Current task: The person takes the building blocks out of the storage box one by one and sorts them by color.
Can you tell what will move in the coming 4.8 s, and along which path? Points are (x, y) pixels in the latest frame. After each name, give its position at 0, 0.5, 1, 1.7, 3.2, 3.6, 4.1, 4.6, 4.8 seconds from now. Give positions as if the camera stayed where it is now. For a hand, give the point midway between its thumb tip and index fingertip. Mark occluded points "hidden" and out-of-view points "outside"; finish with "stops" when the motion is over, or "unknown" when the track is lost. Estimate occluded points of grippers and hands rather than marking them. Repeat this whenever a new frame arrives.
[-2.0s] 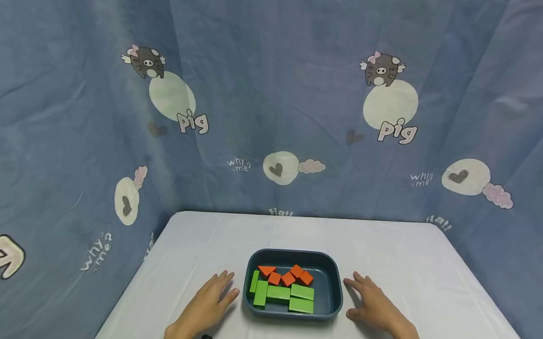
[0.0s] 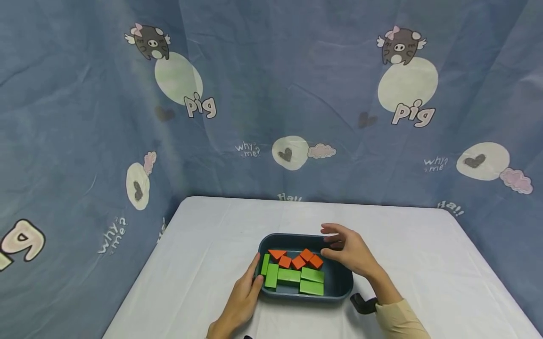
orange cube block: (316, 262) (316, 262) (316, 262) (317, 262) (323, 258) (330, 254) (344, 256) (362, 264) (367, 270)
right hand: (312, 238) (304, 250) (303, 254) (312, 262) (314, 257) (322, 254) (338, 257) (353, 267) (357, 273)

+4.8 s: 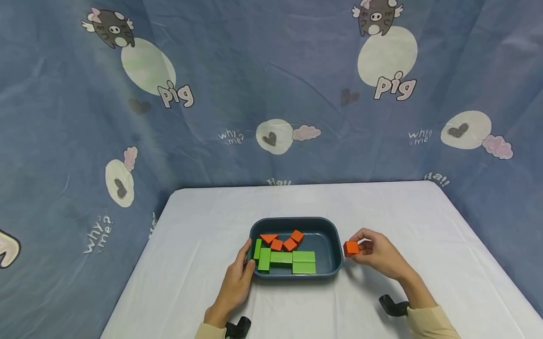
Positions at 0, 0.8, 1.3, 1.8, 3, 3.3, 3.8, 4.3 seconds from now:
orange cube block: (351, 249) (355, 269) (353, 272) (352, 273) (348, 275) stops
right hand: (342, 252) (347, 271) (345, 275) (344, 274) (338, 233) (326, 226) (307, 220) (293, 221)

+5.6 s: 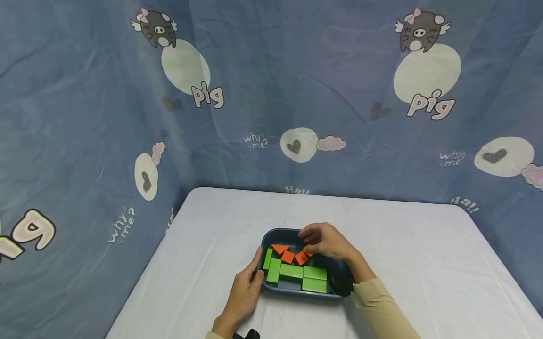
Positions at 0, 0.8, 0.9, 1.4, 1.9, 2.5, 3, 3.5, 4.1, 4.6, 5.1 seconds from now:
orange cube block: (308, 251) (310, 252) (311, 253) (310, 254) (310, 251) (312, 241) (330, 237) (354, 242) (384, 257) (400, 280) (406, 293)
right hand: (294, 242) (302, 253) (302, 254) (299, 256) (298, 253) (299, 244) (316, 238) (341, 243) (369, 257) (383, 278) (389, 292)

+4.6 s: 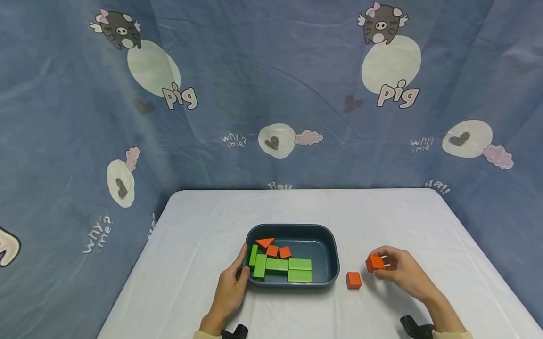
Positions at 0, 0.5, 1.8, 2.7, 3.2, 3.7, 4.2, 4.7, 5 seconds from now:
orange cube block: (375, 264) (381, 275) (373, 279) stops
right hand: (361, 263) (367, 276) (360, 277) (345, 248) (328, 239) (311, 234) (299, 232) (294, 230) (289, 229)

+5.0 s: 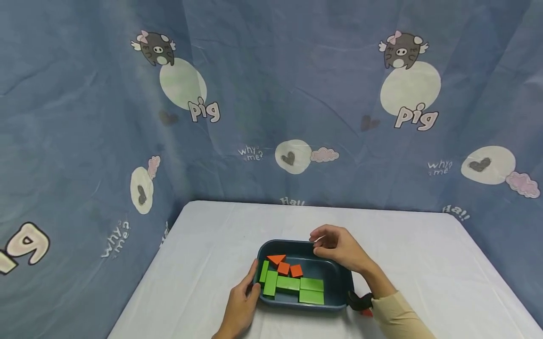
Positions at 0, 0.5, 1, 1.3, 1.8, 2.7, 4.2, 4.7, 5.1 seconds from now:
orange cube block: (296, 271) (296, 271) (296, 271) (296, 271) (296, 271) (296, 272) (296, 274) (299, 268) (302, 262)
right hand: (304, 243) (297, 239) (289, 243) (287, 244) (283, 251) (284, 268) (289, 273) (292, 268) (296, 264)

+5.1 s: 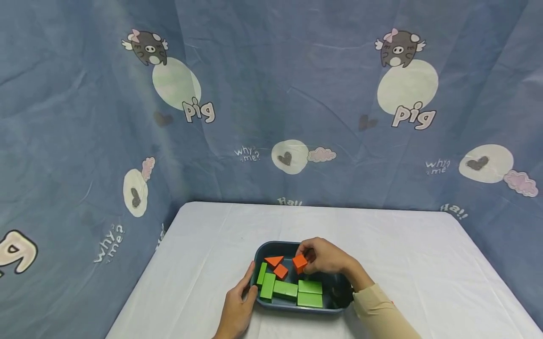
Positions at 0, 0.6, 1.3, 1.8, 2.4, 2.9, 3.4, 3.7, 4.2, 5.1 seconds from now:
orange cube block: (300, 263) (315, 251) (349, 251) (371, 255) (398, 270) (410, 288) (413, 307) stops
right hand: (293, 266) (307, 254) (339, 254) (361, 258) (385, 272) (397, 289) (403, 309) (403, 311) (401, 311) (400, 279)

